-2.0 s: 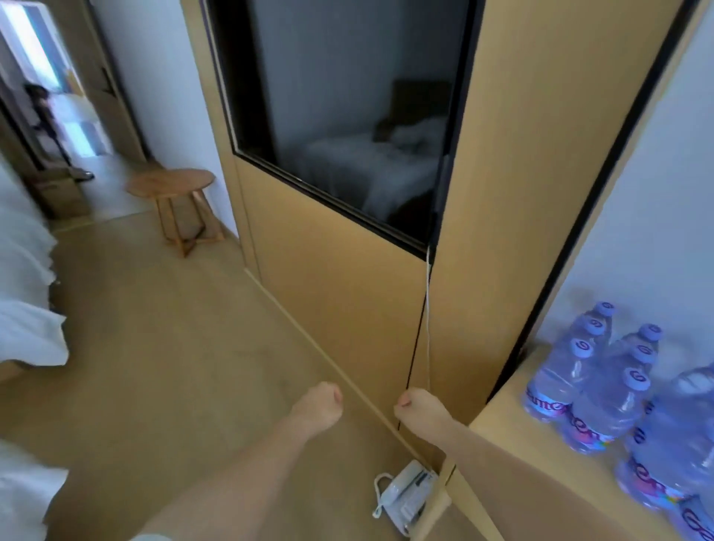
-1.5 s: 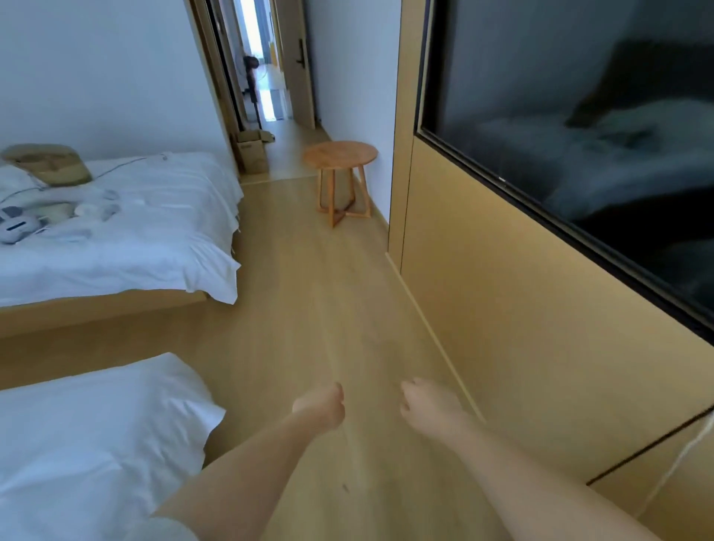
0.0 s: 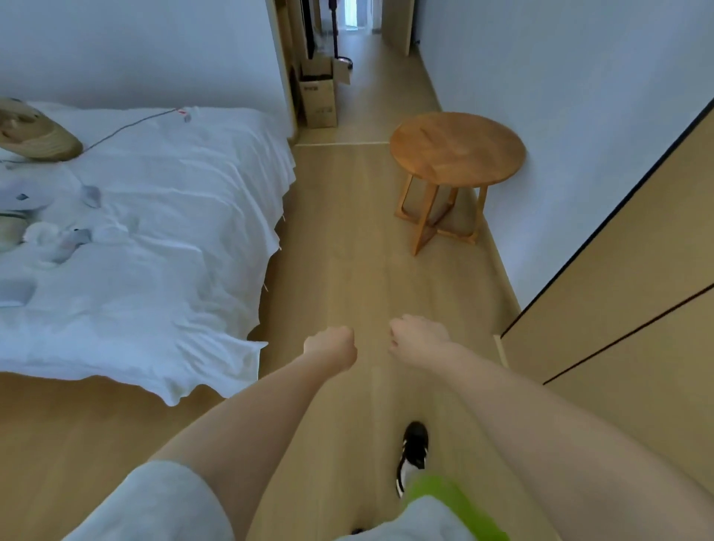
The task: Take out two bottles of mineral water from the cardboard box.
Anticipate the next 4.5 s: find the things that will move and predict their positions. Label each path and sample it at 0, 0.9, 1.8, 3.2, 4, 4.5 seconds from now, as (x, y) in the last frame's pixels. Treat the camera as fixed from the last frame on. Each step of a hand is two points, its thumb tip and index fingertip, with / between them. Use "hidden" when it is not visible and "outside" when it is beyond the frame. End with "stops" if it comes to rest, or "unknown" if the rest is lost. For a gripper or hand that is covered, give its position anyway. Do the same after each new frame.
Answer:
left hand: (341, 342)/(346, 344) (342, 136)/(344, 142) (336, 46)/(337, 51) (346, 3)/(346, 7) (321, 10)/(322, 16) (321, 32)/(323, 36)
right hand: (389, 339)/(395, 337) (374, 128)/(378, 132) (364, 47)/(366, 51) outside (333, 5)/(335, 6) (326, 28)/(327, 24)

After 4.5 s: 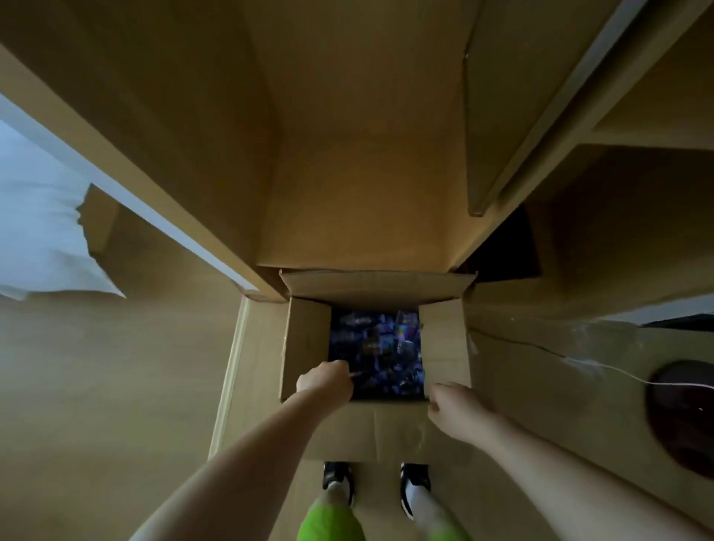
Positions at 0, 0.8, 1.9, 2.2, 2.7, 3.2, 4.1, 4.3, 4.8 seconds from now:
clear water bottle with purple cap and label: hidden hidden (374, 352) (370, 348) (362, 360) (350, 361) (364, 361) (354, 358) (290, 393)
clear water bottle with purple cap and label: hidden hidden hidden hidden hidden hidden (377, 325) (386, 331) (348, 368)
left hand: (341, 378)/(345, 382) (360, 372)/(363, 374) (385, 361)/(374, 343) (367, 328)/(370, 333) (374, 352)/(360, 349) (361, 354)/(350, 353) (376, 356)/(359, 350) (366, 354)/(343, 348) (295, 376)/(280, 370)
right hand: (428, 403)/(437, 414) (373, 366)/(379, 357) (371, 319)/(374, 319) (365, 322)/(361, 330) (363, 360)/(360, 353) (366, 345)/(360, 350) (366, 335)/(378, 324) (378, 338)/(386, 329) (331, 363)/(330, 353)

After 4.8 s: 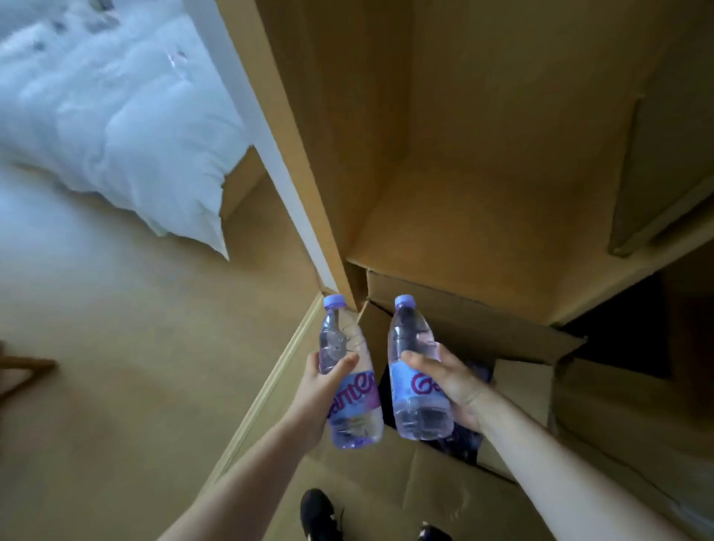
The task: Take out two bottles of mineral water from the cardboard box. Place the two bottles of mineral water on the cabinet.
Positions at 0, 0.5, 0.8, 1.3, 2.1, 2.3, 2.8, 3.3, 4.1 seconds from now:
clear water bottle with purple cap and label: (348, 375) (25, 478) outside outside outside outside outside outside outside
clear water bottle with purple cap and label: (416, 370) (120, 433) outside outside outside outside outside outside outside
left hand: (360, 358)/(345, 350) (36, 470)/(59, 432) outside outside outside outside outside outside outside
right hand: (401, 357)/(402, 349) (61, 460)/(125, 398) outside outside outside outside outside outside outside

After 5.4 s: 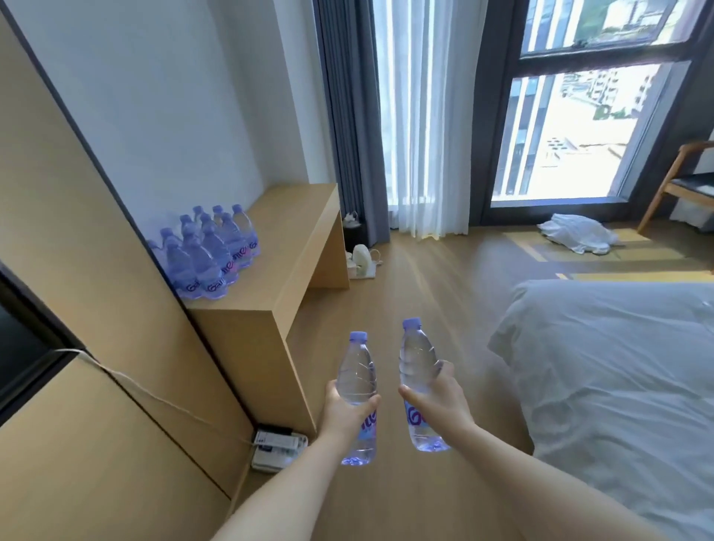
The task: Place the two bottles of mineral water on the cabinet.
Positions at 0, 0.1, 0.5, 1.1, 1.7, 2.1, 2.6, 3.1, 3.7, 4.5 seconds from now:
clear water bottle with purple cap and label: (357, 399) (355, 357) (319, 277) (296, 217) (272, 204) (248, 208) (230, 206) (223, 209) stops
clear water bottle with purple cap and label: (422, 387) (414, 341) (360, 267) (322, 211) (287, 194) (260, 198) (239, 195) (231, 202) stops
left hand: (380, 397)/(351, 383) (376, 355)/(350, 347) (333, 277)/(313, 278) (305, 216)/(292, 224) (277, 204)/(263, 214) (254, 212)/(240, 219) (235, 218)/(234, 215) (231, 223)/(227, 218) (229, 225)/(230, 220) (268, 241)/(266, 239)
right hand: (399, 387)/(427, 371) (396, 346)/(421, 332) (349, 274)/(364, 263) (314, 218)/(324, 212) (282, 203)/(285, 200) (261, 208)/(258, 205) (245, 206)/(244, 204) (236, 213)/(228, 210) (240, 214)/(232, 211) (269, 229)/(266, 232)

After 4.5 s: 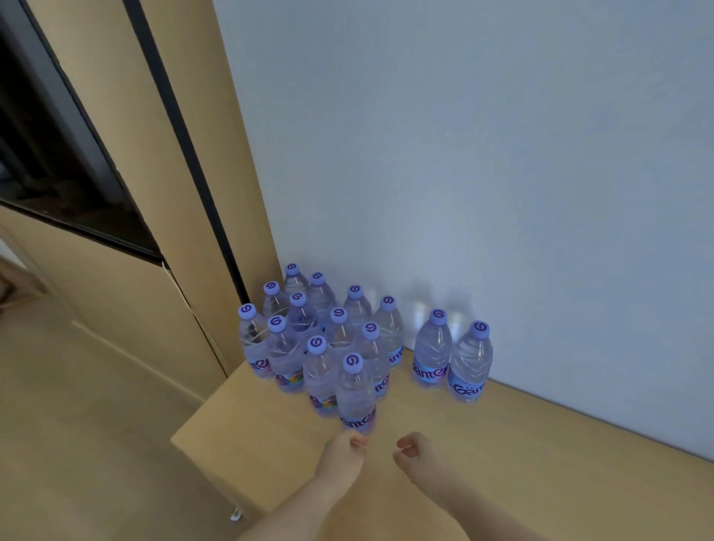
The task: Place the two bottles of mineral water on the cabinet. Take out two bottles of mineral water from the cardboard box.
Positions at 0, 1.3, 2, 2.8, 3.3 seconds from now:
left hand: (356, 447)/(368, 445) outside outside outside outside
right hand: (395, 453)/(396, 445) outside outside outside outside

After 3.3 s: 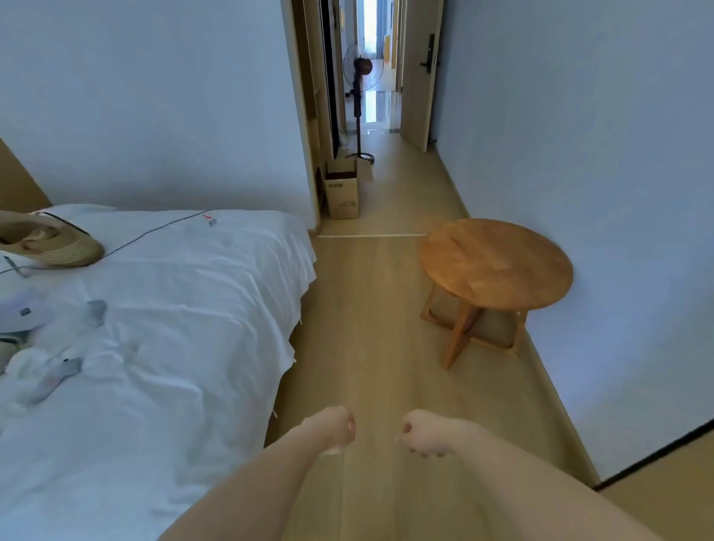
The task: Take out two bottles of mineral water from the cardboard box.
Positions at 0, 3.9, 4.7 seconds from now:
left hand: (346, 425)/(350, 432) (351, 124)/(352, 128) (345, 169)/(346, 171)
right hand: (396, 435)/(405, 442) (359, 116)/(362, 114) (347, 167)/(351, 167)

